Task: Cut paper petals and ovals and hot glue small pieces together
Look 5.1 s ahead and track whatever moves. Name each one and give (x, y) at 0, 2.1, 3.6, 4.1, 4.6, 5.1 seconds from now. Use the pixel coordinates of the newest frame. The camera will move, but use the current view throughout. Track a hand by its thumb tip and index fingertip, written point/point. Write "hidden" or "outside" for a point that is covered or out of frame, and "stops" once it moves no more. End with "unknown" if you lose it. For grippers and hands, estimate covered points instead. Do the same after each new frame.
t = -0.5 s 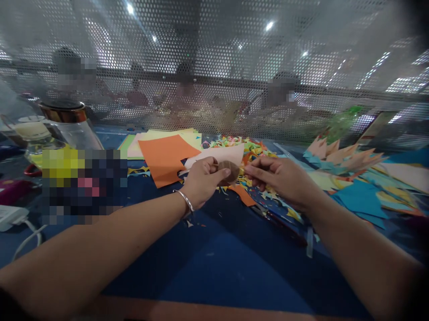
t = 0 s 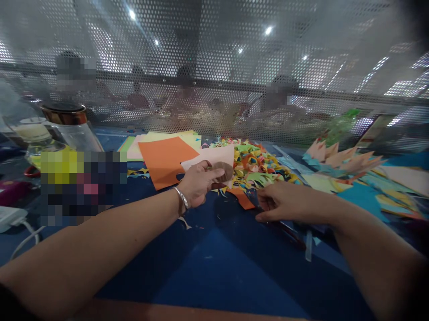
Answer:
pale pink paper sheet: (211, 158) (217, 151) (217, 155) stops
small dark thread snips: (263, 211) (248, 168) (243, 169) stops
left hand: (226, 170)/(221, 167) (234, 163)/(223, 165) (231, 168)/(218, 167) (233, 170)/(225, 170) stops
right hand: (256, 216)/(269, 213) (250, 156)/(247, 180) (242, 164)/(248, 186) stops

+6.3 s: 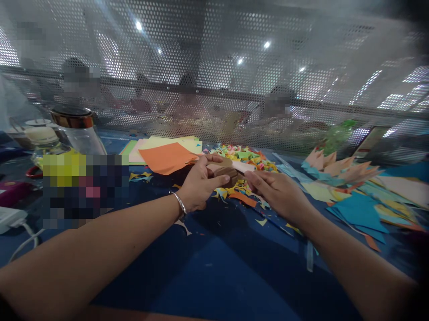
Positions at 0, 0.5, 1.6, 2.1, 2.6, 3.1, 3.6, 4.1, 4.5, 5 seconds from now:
large brown cardboard circle: (227, 177) (226, 177) (226, 178) (227, 179) (232, 185) (228, 176) stops
pale pink paper sheet: (225, 164) (222, 161) (219, 163) (218, 163) (220, 166) (219, 162) (218, 163) (218, 163) (219, 173) (219, 173)
small dark thread snips: (245, 176) (245, 177) (244, 177) (244, 172) (257, 174) (254, 170) (247, 181) stops
left hand: (235, 177)/(222, 162) (235, 178)/(232, 169) (234, 178)/(230, 174) (235, 180)/(231, 175) (244, 187)/(226, 173) (240, 174)/(231, 172) (242, 177)/(232, 176) (242, 179)/(234, 178) (242, 179)/(239, 179) (242, 179)/(239, 180)
right hand: (245, 171)/(257, 193) (244, 172)/(257, 193) (243, 174)/(256, 194) (246, 170)/(254, 192) (238, 182)/(242, 185) (253, 166)/(248, 187) (245, 171)/(247, 193) (246, 172)/(250, 194) stops

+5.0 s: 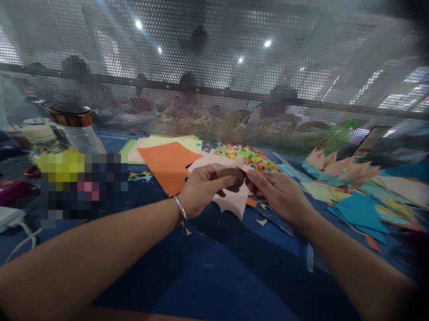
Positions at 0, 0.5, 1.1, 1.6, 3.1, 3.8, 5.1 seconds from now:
left hand: (242, 179)/(239, 179) (242, 179)/(238, 179) (242, 180)/(241, 181) (241, 181)/(238, 185) (242, 183)/(239, 184) (242, 186)/(240, 186) (237, 193)/(240, 191)

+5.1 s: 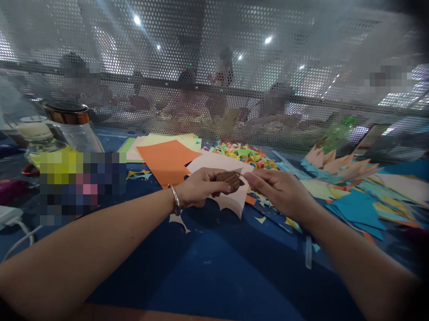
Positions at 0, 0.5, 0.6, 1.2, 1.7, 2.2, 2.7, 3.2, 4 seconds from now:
large brown cardboard circle: (228, 181) (226, 183) (225, 183) (224, 185) (225, 195) (227, 224) (190, 249) stops
small dark thread snips: (245, 177) (243, 178) (243, 178) (241, 181) (243, 177) (245, 175) (249, 183) (256, 180) (250, 181)
left hand: (236, 190)/(239, 189) (230, 192)/(235, 191) (229, 193)/(235, 191) (225, 195)/(232, 195) (229, 208)/(227, 209) (234, 239)/(233, 215) (197, 233)/(210, 214) (176, 165)/(180, 163) (156, 160)/(143, 136)
right hand: (243, 175)/(258, 193) (242, 179)/(262, 194) (242, 179)/(261, 194) (240, 181)/(262, 196) (242, 176)/(258, 193) (243, 175)/(264, 190) (242, 181)/(260, 194) (246, 183)/(256, 191) (245, 186)/(247, 190)

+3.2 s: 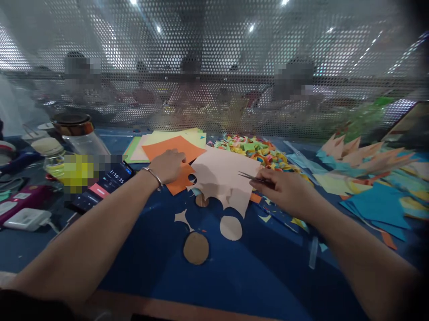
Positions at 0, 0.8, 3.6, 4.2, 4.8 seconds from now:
small dark thread snips: (260, 180) (254, 180) hidden (258, 169) (260, 165)
orange paper sheet: (176, 156) (178, 161) (228, 162) (227, 173) (226, 166)
small brown cardboard circle: (202, 201) (202, 201) (202, 201) (202, 199) (229, 190)
left hand: (179, 166)/(184, 162) (161, 160)/(147, 137) (240, 178)/(238, 174) (198, 208)/(199, 202) (236, 196)/(228, 191)
right hand: (250, 184)/(261, 191) (249, 186)/(252, 188) unknown

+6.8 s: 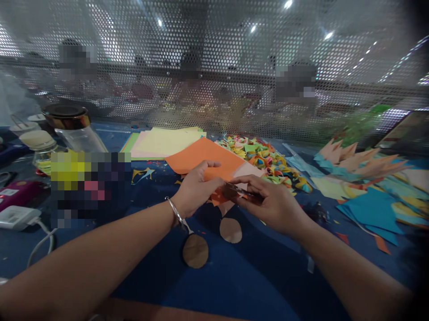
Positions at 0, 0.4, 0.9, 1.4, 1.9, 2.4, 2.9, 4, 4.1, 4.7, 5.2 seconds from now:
small dark thread snips: (248, 192) (250, 188) (253, 180) (254, 178) (254, 190) (246, 199) (246, 199) (263, 182) (264, 178) (257, 177) (248, 174)
orange paper sheet: (208, 160) (208, 160) (212, 162) (213, 164) (209, 163) (207, 163) (207, 164) (209, 162) (210, 162) (208, 167) (199, 162)
small brown cardboard circle: (229, 192) (230, 187) (233, 185) (235, 185) (236, 186) (228, 194) (228, 194) (229, 188) (229, 186) (233, 190) (222, 169)
left hand: (227, 182)/(222, 166) (231, 185)/(219, 163) (228, 175)/(213, 155) (237, 180)/(231, 176) (239, 181)/(233, 181) (226, 183)/(234, 191) (238, 184)/(242, 193) (236, 185)/(235, 182) (235, 182)/(234, 181) (244, 187)/(242, 186) (230, 168)/(223, 172)
right hand: (233, 197)/(230, 184) (235, 194)/(235, 180) (239, 187)/(240, 187) (241, 186)/(242, 187) (236, 193)/(238, 179) (238, 200)/(227, 185) (240, 202)/(228, 188) (248, 182)/(246, 174) (247, 178)/(248, 175) (237, 186)/(246, 190) (249, 170)/(244, 186)

